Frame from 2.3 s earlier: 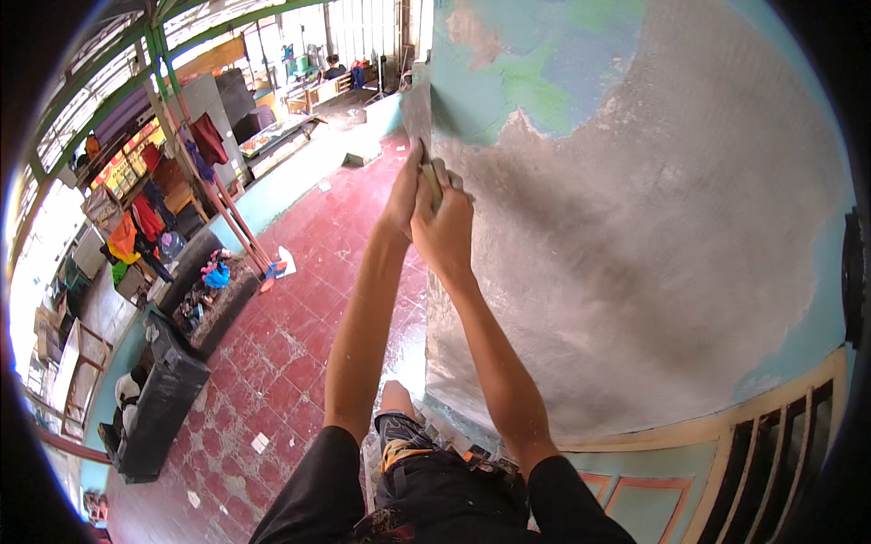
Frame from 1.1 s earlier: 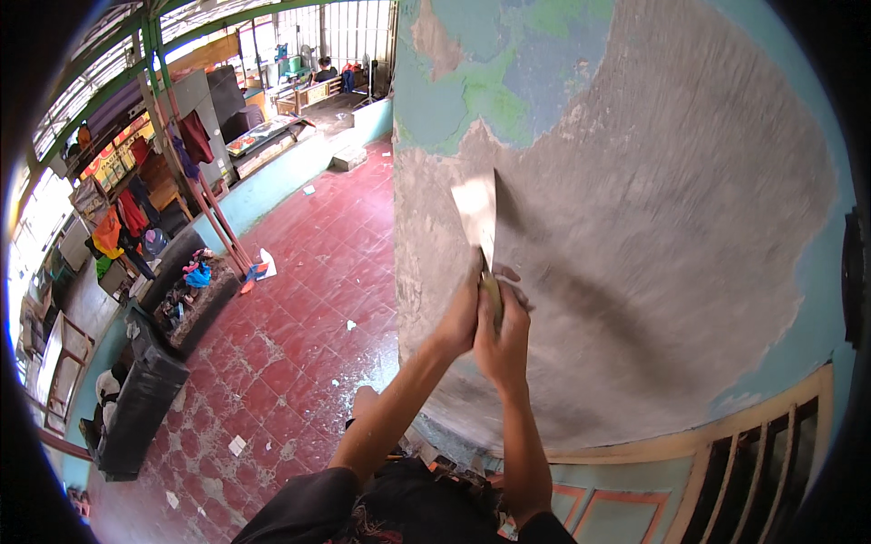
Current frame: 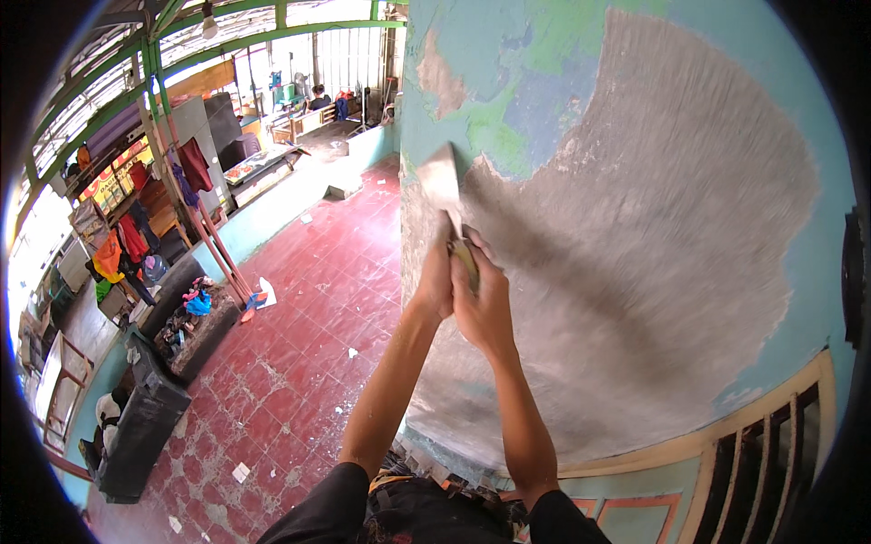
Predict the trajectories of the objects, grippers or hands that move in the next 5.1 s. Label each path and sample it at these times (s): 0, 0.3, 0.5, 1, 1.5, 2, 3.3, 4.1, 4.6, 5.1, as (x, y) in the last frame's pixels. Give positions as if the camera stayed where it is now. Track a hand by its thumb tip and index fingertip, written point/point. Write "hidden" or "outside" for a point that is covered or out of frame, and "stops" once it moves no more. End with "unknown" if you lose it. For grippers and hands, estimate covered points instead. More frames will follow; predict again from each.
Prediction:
metal paint scraper with wooden handle: (450, 212) (504, 244) (498, 264) (476, 246) (482, 253) (468, 247) (456, 248) (462, 245) (467, 255) (467, 271)
left hand: (439, 213)/(477, 240) (490, 241)/(517, 255) (482, 253)/(503, 272) (461, 229)/(484, 253) (465, 227)/(489, 258) (457, 218)/(470, 253) (441, 208)/(450, 248) (447, 207)/(458, 250) (452, 211)/(463, 254) (453, 223)/(460, 267)
right hand: (458, 260)/(457, 243) (506, 306)/(511, 270) (499, 332)/(505, 295) (480, 304)/(483, 283) (484, 305)/(486, 295) (471, 300)/(475, 287) (459, 294)/(464, 280) (458, 295)/(461, 280) (463, 306)/(467, 294) (463, 313)/(465, 304)

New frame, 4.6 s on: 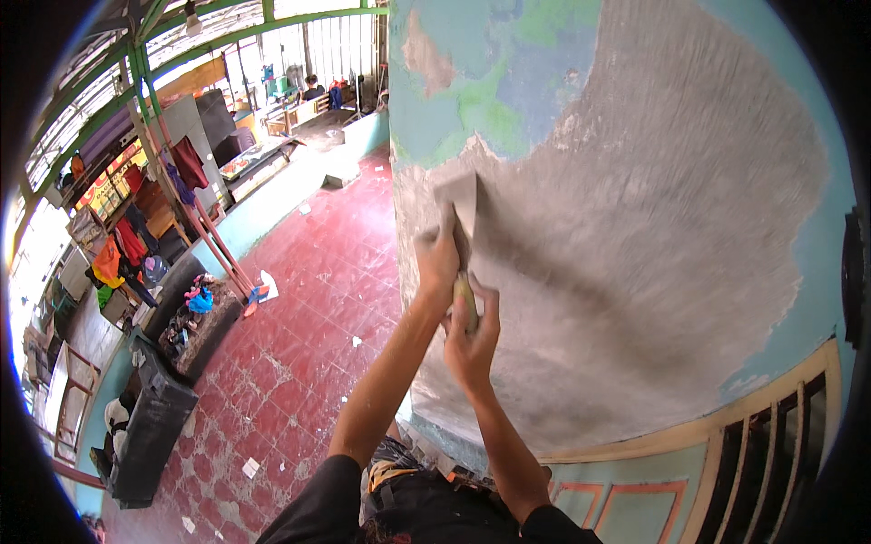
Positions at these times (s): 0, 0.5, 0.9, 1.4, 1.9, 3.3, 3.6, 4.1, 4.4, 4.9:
metal paint scraper with wooden handle: (463, 242) (464, 258) (467, 243) (523, 248) (501, 203) (453, 234) (452, 224) (425, 200) (438, 312) (522, 448)
left hand: (445, 197)/(458, 241) (447, 209)/(457, 254) (452, 201)/(462, 243) (517, 223)/(528, 269) (487, 177)/(496, 222) (440, 205)/(454, 246) (438, 195)/(456, 231) (408, 171)/(433, 198) (410, 290)/(444, 293) (446, 446)/(445, 435)
right hand: (461, 295)/(464, 282) (461, 302)/(464, 293) (470, 295)/(474, 283) (522, 305)/(519, 299) (508, 257)/(502, 248) (461, 281)/(465, 273) (456, 277)/(463, 266) (435, 244)/(444, 228) (450, 344)/(456, 325) (516, 468)/(515, 466)

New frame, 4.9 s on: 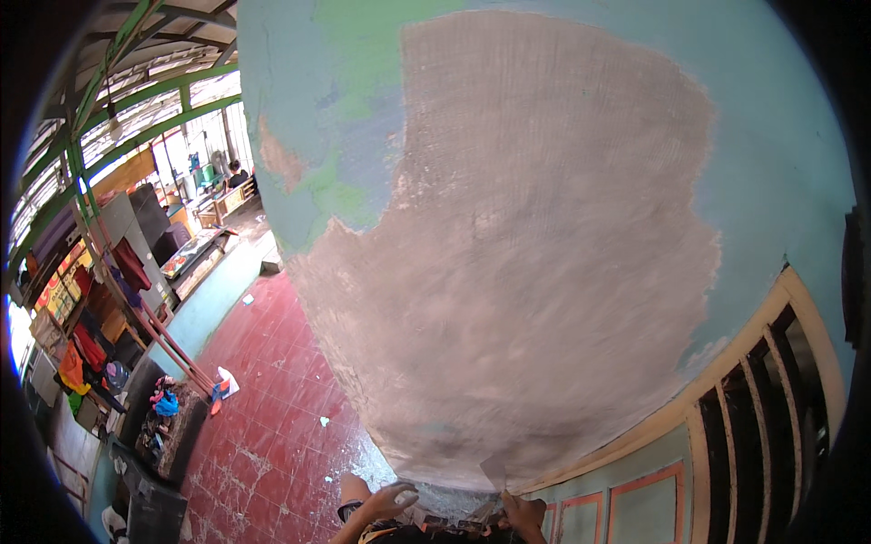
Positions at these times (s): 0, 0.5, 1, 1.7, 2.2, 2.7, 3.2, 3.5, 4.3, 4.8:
metal paint scraper with wooden handle: (499, 483) (447, 473) (444, 475) (426, 510) (428, 508) (446, 489) stops
left hand: (417, 499)/(415, 489) (455, 514)/(444, 517) (453, 529)/(448, 524) (355, 474)/(352, 473) (357, 481)/(355, 480) (362, 479)/(358, 485) (355, 476)/(349, 482) stops
right hand: (499, 502)/(500, 501) (450, 491)/(452, 492) (449, 505)/(455, 497) (443, 519)/(451, 507) (445, 515)/(452, 506) stops

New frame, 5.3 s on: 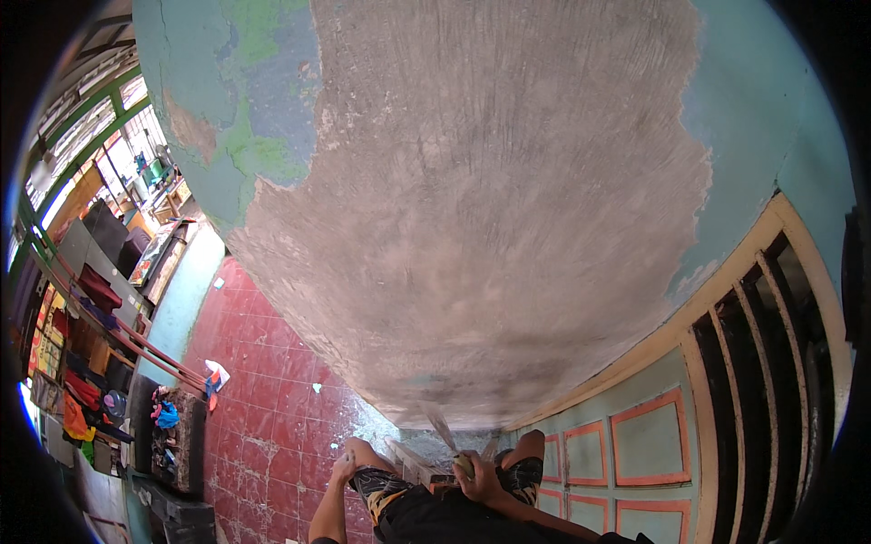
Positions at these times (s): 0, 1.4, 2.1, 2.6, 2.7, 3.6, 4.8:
metal paint scraper with wooden handle: (448, 439) (362, 255) (353, 247) (356, 258) (346, 248) (312, 211) (323, 236)
left hand: (354, 449)/(350, 453) (326, 211)/(361, 232) (317, 197)/(347, 230) (317, 202)/(347, 237) (310, 192)/(340, 229) (270, 164)/(310, 184) (302, 215)/(339, 231)
right hand: (455, 467)/(461, 455) (378, 318)/(375, 277) (365, 311)/(361, 290) (365, 320)/(362, 296) (354, 311)/(354, 288) (323, 270)/(325, 254) (331, 297)/(331, 280)

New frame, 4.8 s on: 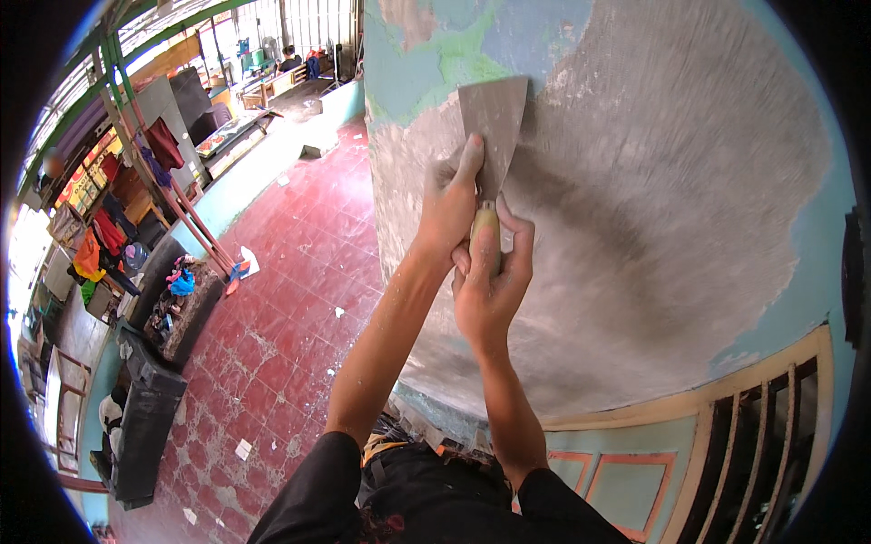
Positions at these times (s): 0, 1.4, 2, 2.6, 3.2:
metal paint scraper with wooden handle: (491, 170) (501, 191) (508, 184) (507, 187) (502, 194)
left hand: (477, 141)/(497, 173) (488, 152)/(511, 185) (497, 145)/(516, 182) (494, 141)/(504, 196) (488, 142)/(498, 192)
right hand: (485, 227)/(485, 212) (498, 244)/(494, 231) (496, 242)/(497, 228) (498, 239)/(498, 224) (491, 238)/(491, 229)

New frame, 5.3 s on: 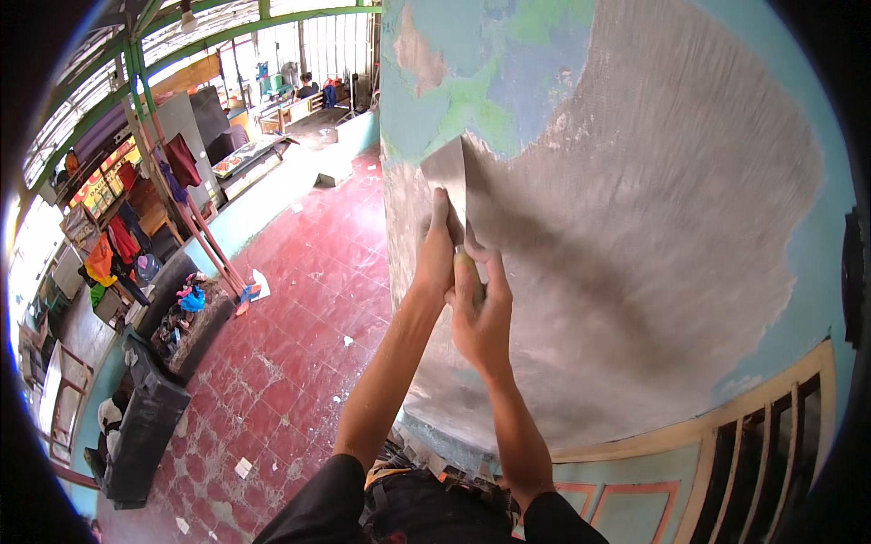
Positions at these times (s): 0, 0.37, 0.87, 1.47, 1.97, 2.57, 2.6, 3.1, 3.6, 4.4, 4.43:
metal paint scraper with wooden handle: (456, 218) (441, 213) (434, 218) (449, 215) (450, 203) (495, 339) (495, 345) (517, 411) (506, 278) (509, 243) (509, 241)
left hand: (438, 193)/(452, 232) (426, 189)/(448, 218) (423, 186)/(450, 213) (434, 185)/(442, 228) (431, 175)/(442, 218) (482, 312)/(487, 344) (479, 324)/(486, 352) (396, 375)/(384, 354) (501, 291)/(519, 258) (502, 241)/(516, 195) (500, 238)/(516, 192)
right hand: (463, 263)/(466, 258) (439, 262)/(445, 249) (436, 258)/(438, 249) (451, 261)/(450, 250) (457, 252)/(457, 239) (492, 372)/(493, 359) (493, 379)/(494, 367) (515, 436)/(512, 426) (506, 328)/(513, 291) (511, 295)/(507, 271) (510, 294)/(506, 270)

